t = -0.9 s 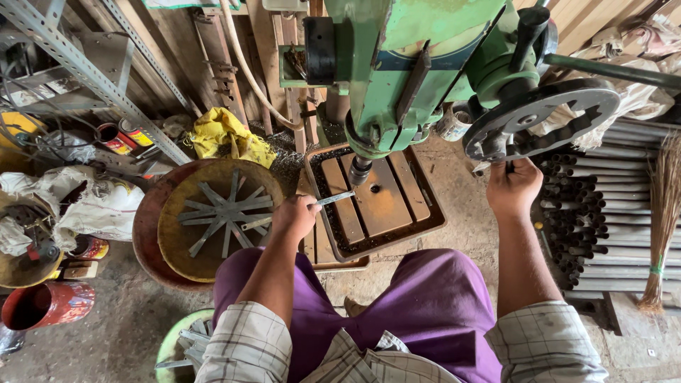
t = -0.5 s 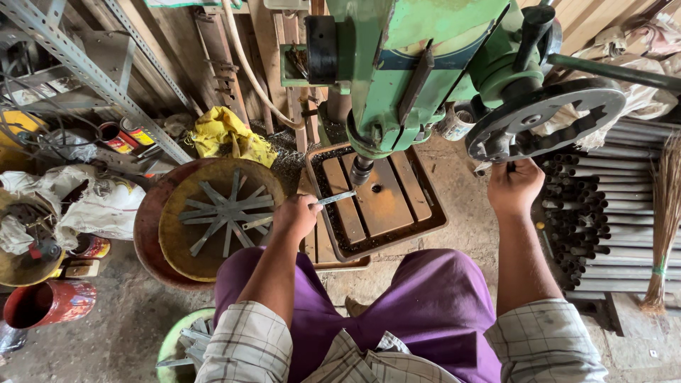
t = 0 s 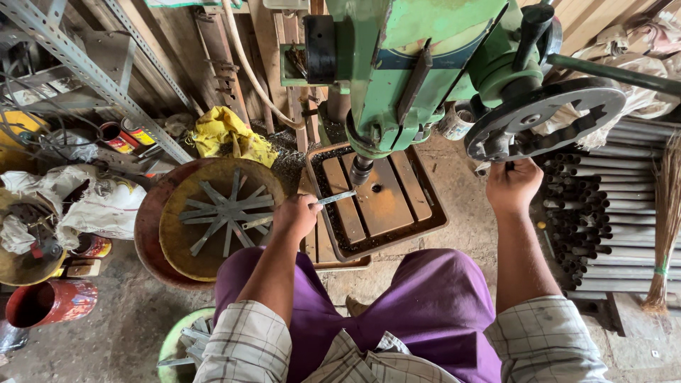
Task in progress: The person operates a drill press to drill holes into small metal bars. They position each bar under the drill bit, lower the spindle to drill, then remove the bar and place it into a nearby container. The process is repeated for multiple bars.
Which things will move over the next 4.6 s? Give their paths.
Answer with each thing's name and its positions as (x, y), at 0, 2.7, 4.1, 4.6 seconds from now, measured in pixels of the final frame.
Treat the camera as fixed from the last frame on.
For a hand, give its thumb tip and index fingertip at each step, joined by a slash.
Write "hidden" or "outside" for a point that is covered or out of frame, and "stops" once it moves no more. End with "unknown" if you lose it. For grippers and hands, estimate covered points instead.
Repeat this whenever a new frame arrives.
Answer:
flat metal bar: hidden (230, 220) (325, 200) (329, 199)
drill press feed handle: (509, 149) hidden (560, 146) (553, 145)
left hand: (321, 205)/(318, 205) (237, 226)/(232, 222) (328, 197)/(318, 201) (335, 197)/(317, 204)
right hand: (500, 148)/(496, 162) (547, 155)/(540, 172) (549, 170)/(557, 182) (537, 168)/(544, 178)

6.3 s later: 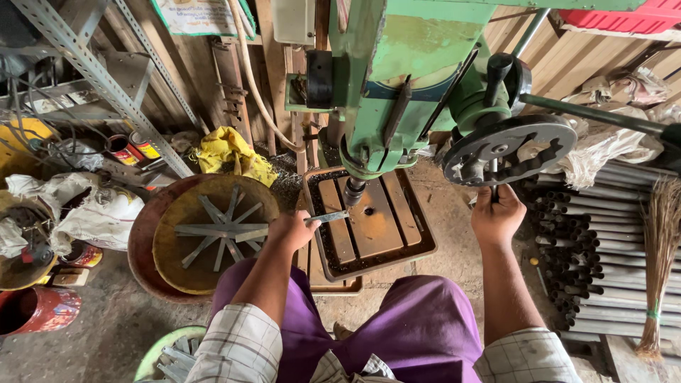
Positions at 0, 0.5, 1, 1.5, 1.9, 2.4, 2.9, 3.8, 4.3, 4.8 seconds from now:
flat metal bar: (313, 220) (312, 221) (315, 223) (315, 227) (278, 200) (297, 206) (312, 218) stops
drill press feed handle: (494, 172) (495, 175) (488, 181) (527, 173) (517, 171) (512, 176) (513, 176) (510, 176) (498, 175) (495, 172)
left hand: (318, 222)/(311, 224) (319, 222)/(312, 225) (320, 224)/(312, 228) (316, 235)/(312, 235) (276, 207)/(279, 206) (300, 202)/(292, 221) (318, 216)/(304, 216) (319, 216)/(303, 220) (318, 219)/(304, 218) (313, 225)/(309, 224)
right hand: (485, 181)/(483, 189) (487, 183)/(485, 182) (481, 180)/(482, 190) (516, 200)/(526, 216) (507, 194)/(515, 210) (504, 196)/(510, 212) (502, 193)/(504, 204) (498, 192)/(501, 208) (491, 185)/(490, 199) (485, 179)/(487, 191)

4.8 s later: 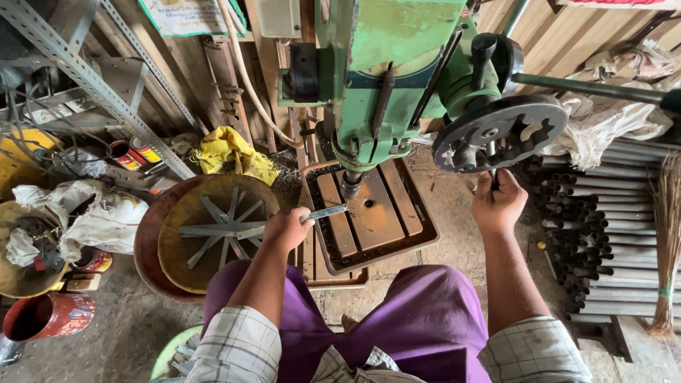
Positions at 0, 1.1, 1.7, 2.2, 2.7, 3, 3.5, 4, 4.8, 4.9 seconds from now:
flat metal bar: (308, 217) (310, 220) (309, 214) (171, 299) hidden hidden hidden hidden hidden hidden
flat metal bar: hidden hidden hidden hidden hidden (228, 228) (240, 225) (328, 208) stops
drill press feed handle: (493, 160) (485, 165) (525, 155) (521, 162) (518, 169) (516, 173) (510, 171) (512, 157) stops
left hand: (312, 221)/(308, 220) (313, 222)/(310, 222) (311, 219)/(308, 219) (179, 300)/(170, 301) (181, 252)/(181, 250) (246, 238)/(243, 221) (241, 225)/(244, 222) (330, 208)/(320, 210) (336, 210)/(317, 204) (336, 210)/(317, 204)
right hand: (483, 167)/(485, 178) (480, 171)/(477, 175) (515, 184)/(526, 202) (503, 173)/(511, 194) (500, 167)/(508, 183) (494, 178)/(505, 195) (495, 185)/(497, 182) (498, 177)/(511, 192) (499, 177)/(507, 191) (499, 177)/(503, 185)

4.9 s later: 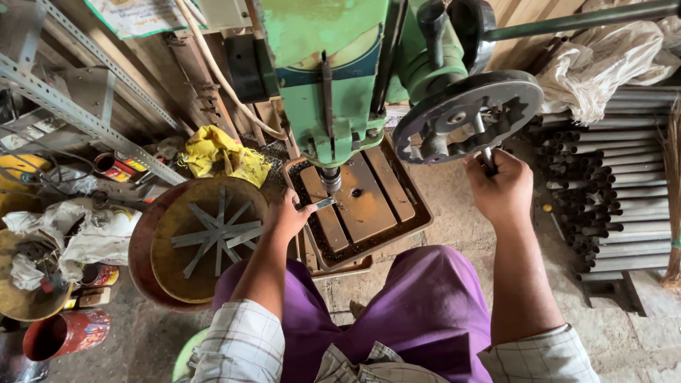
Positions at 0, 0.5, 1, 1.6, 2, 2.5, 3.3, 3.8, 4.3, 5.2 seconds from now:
flat metal bar: (311, 207) (309, 208) (309, 209) (298, 214) (297, 214) (296, 212) (286, 221) (263, 199) (283, 205) (290, 216)
drill press feed handle: (482, 139) (480, 140) (474, 140) (473, 139) (472, 140) (465, 140) (484, 138) (485, 140) (493, 143) (490, 144)
left hand: (314, 206)/(295, 202) (313, 207)/(295, 202) (312, 207)/(293, 202) (299, 213)/(285, 216) (300, 213)/(285, 214) (299, 213)/(286, 216) (288, 232)/(289, 228) (259, 198)/(267, 194) (288, 203)/(277, 205) (297, 217)/(290, 215)
right hand: (469, 159)/(474, 167) (467, 158)/(479, 177) (467, 151)/(474, 166) (466, 151)/(474, 166) (465, 151)/(470, 162) (459, 146)/(460, 154) (476, 161)/(487, 177) (472, 163)/(489, 181) (479, 173)/(491, 182) (474, 171)/(496, 190)

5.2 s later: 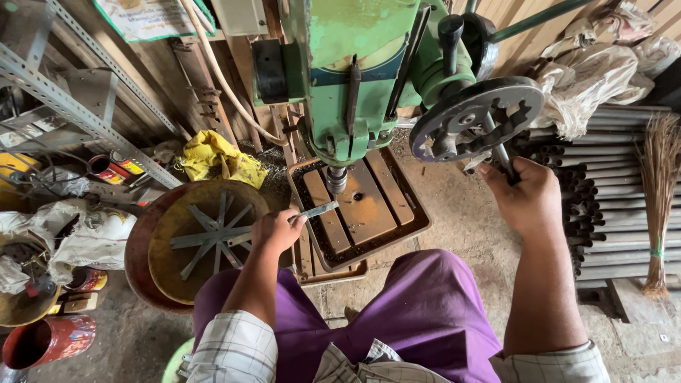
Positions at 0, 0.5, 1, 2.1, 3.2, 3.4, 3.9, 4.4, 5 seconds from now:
flat metal bar: (298, 217) (299, 217) (301, 216) (300, 214) (299, 214) (298, 215) (266, 225) (162, 347) hidden
drill press feed handle: (497, 145) (493, 145) (488, 146) (473, 140) (467, 141) (484, 143) (502, 137) (524, 137) (504, 170)
left hand: (304, 218)/(297, 216) (304, 217)/(298, 215) (305, 216)/(299, 215) (306, 218)/(299, 215) (302, 219)/(299, 221) (300, 218)/(299, 218) (278, 220)/(277, 218) (174, 326)/(167, 336) (219, 245)/(221, 229)
right hand: (482, 170)/(502, 189) (479, 168)/(495, 184) (477, 163)/(483, 180) (467, 150)/(472, 163) (455, 148)/(465, 164) (474, 162)/(477, 169) (497, 164)/(510, 175) (511, 158)/(516, 171) (488, 175)/(505, 195)

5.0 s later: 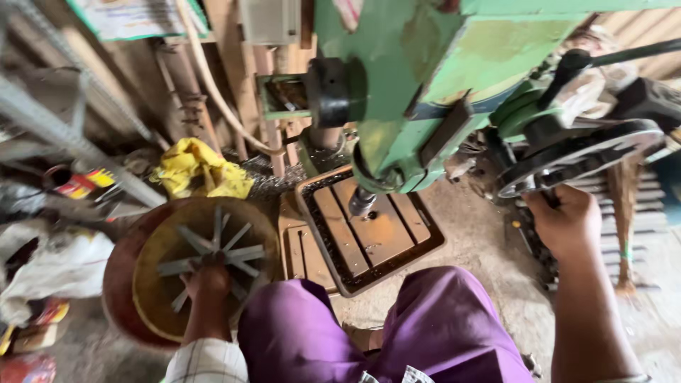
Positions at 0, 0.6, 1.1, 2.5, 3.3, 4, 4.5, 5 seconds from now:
flat metal bar: (213, 263) (244, 243) (320, 235) (326, 235) (323, 235) stops
drill press feed handle: (545, 189) (550, 175) (557, 164) (544, 165) (521, 161) (512, 157) stops
left hand: (219, 271)/(219, 252) (248, 239)/(252, 229) (331, 230)/(316, 232) (332, 231)/(322, 238) (329, 233)/(319, 242) (321, 240)/(314, 237) stops
right hand: (528, 194)/(547, 215) (532, 188)/(541, 200) (544, 191)/(558, 205) (529, 182)/(546, 207) (513, 172)/(519, 189) (505, 169)/(510, 186) stops

